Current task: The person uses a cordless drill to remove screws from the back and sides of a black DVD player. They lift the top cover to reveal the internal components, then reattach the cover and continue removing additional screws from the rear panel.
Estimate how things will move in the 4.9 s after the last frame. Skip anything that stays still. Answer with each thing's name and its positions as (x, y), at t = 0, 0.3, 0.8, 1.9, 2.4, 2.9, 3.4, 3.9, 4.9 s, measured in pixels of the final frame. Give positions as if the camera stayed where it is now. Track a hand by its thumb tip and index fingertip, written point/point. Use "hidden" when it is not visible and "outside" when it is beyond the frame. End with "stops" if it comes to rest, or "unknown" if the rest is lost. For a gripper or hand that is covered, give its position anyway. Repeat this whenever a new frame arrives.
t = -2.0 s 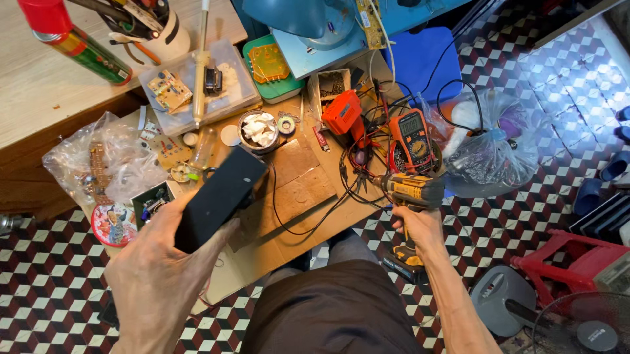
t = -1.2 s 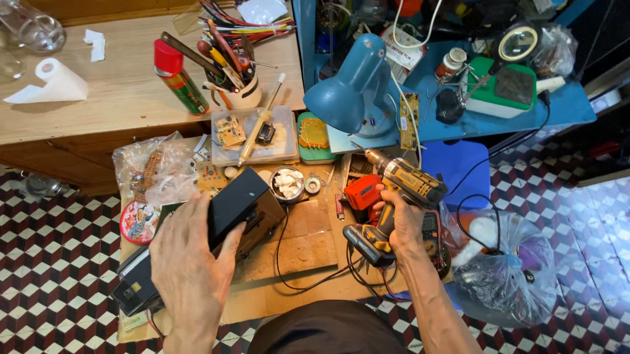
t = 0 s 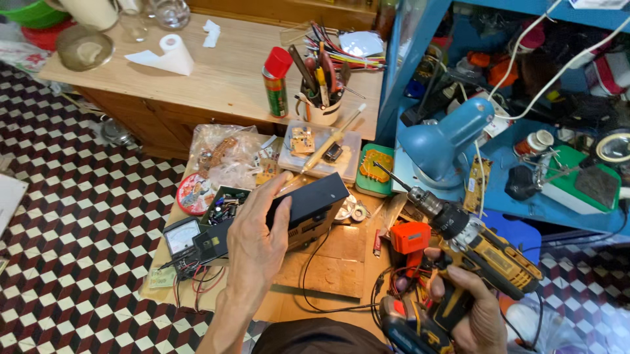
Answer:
black DVD player: (290, 221) (283, 236) (283, 236) (283, 236) (273, 241) (282, 237) (296, 275) (294, 314) (315, 292)
yellow and black cordless drill: (477, 258) (440, 236) (422, 229) (418, 224) (435, 227) (438, 262) (479, 305) (524, 317) (303, 186)
left hand: (287, 201)/(282, 177) (270, 173)/(287, 158) (264, 164)/(282, 162) (269, 177)/(261, 154) (258, 255)/(230, 216) (261, 254)/(237, 219) (282, 307)/(259, 273) outside outside/(269, 328)
right hand: (453, 269)/(436, 253) (419, 259)/(401, 233) (395, 253)/(389, 220) (392, 244)/(383, 220) (412, 259)/(404, 231) (404, 293)/(398, 272) (445, 333)/(452, 291) (497, 339)/(495, 318) (310, 209)/(303, 198)

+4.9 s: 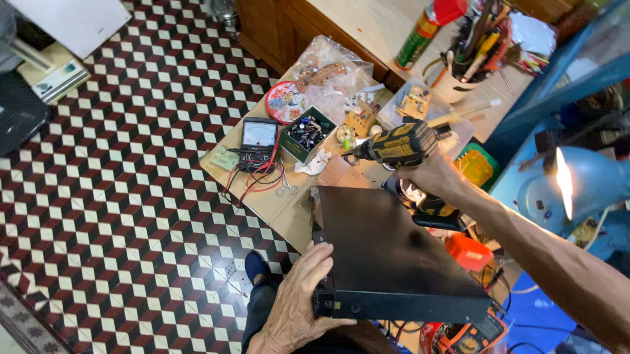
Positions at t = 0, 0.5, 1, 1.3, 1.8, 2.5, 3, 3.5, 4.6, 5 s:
black DVD player: (394, 256) (411, 237) (408, 224) (402, 223) (421, 228) (501, 223) stops
yellow and black cordless drill: (402, 149) (373, 137) (365, 133) (362, 135) (411, 133) outside (581, 233) (577, 248) (555, 257) (541, 261)
left hand: (355, 319)/(329, 261) (377, 307)/(350, 251) (381, 298)/(351, 243) (375, 294)/(351, 244) (375, 282)/(344, 226) (409, 154)/(394, 109) (435, 124)/(439, 82) (415, 84)/(418, 86) (440, 99)/(434, 110) (458, 102)/(447, 120)
right hand: (396, 174)/(394, 160) (368, 157)/(365, 148) (359, 154)/(358, 148) (360, 155)/(358, 149) (405, 160)/(404, 151) (560, 226)/(574, 200) (518, 243)/(521, 223) (513, 246)/(507, 222) (502, 260)/(490, 248) (497, 266)/(497, 236)

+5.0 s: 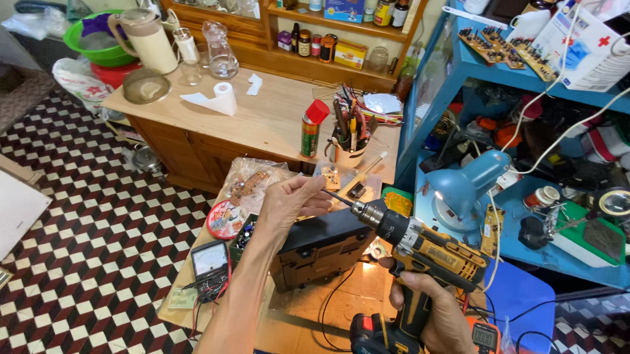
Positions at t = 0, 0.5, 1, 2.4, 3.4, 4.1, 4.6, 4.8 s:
black DVD player: (323, 249) (327, 241) (309, 238) (311, 260) (296, 259) (284, 277) (280, 283) (277, 284)
yellow and black cordless drill: (431, 256) (446, 258) (484, 334) outside (485, 300) (449, 265) (438, 270) (437, 272)
left hand: (317, 176)/(322, 188) (309, 261)/(283, 212) (297, 272)/(297, 229) (309, 298)/(306, 255) (309, 290)/(303, 248) stops
right hand: (406, 275)/(401, 252) (421, 279)/(410, 261) outside/(436, 326) outside outside (430, 343)/(424, 310) outside/(396, 303) (410, 348)/(398, 300)

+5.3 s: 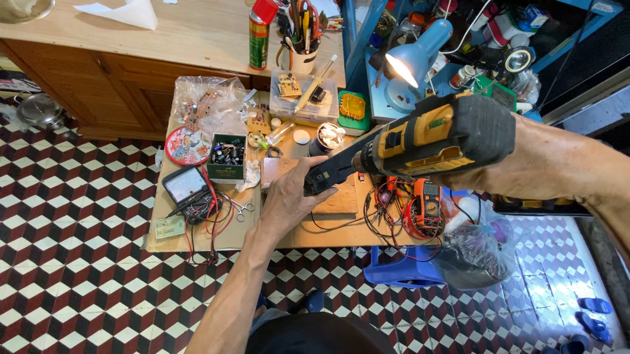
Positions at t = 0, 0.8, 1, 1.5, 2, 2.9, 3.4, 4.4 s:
black DVD player: (343, 164) (353, 142) (358, 133) (354, 134) (337, 129) (295, 168) (296, 180) (303, 209)
yellow and black cordless drill: (441, 138) (529, 202) (482, 234) (383, 206) (392, 189) (368, 165) stops
left hand: (334, 192)/(322, 157) (333, 177)/(325, 143) (349, 150)/(334, 122) (377, 125)/(359, 102) (342, 140)/(326, 112) (228, 176)/(219, 150) (233, 185)/(214, 157) (236, 199)/(234, 205)
right hand: (441, 193)/(414, 155) (494, 208)/(496, 192) (456, 240)/(460, 228) (375, 214)/(369, 210) (365, 188)/(365, 174) (318, 182)/(320, 158) (310, 194)/(313, 170) (385, 188)/(386, 192)

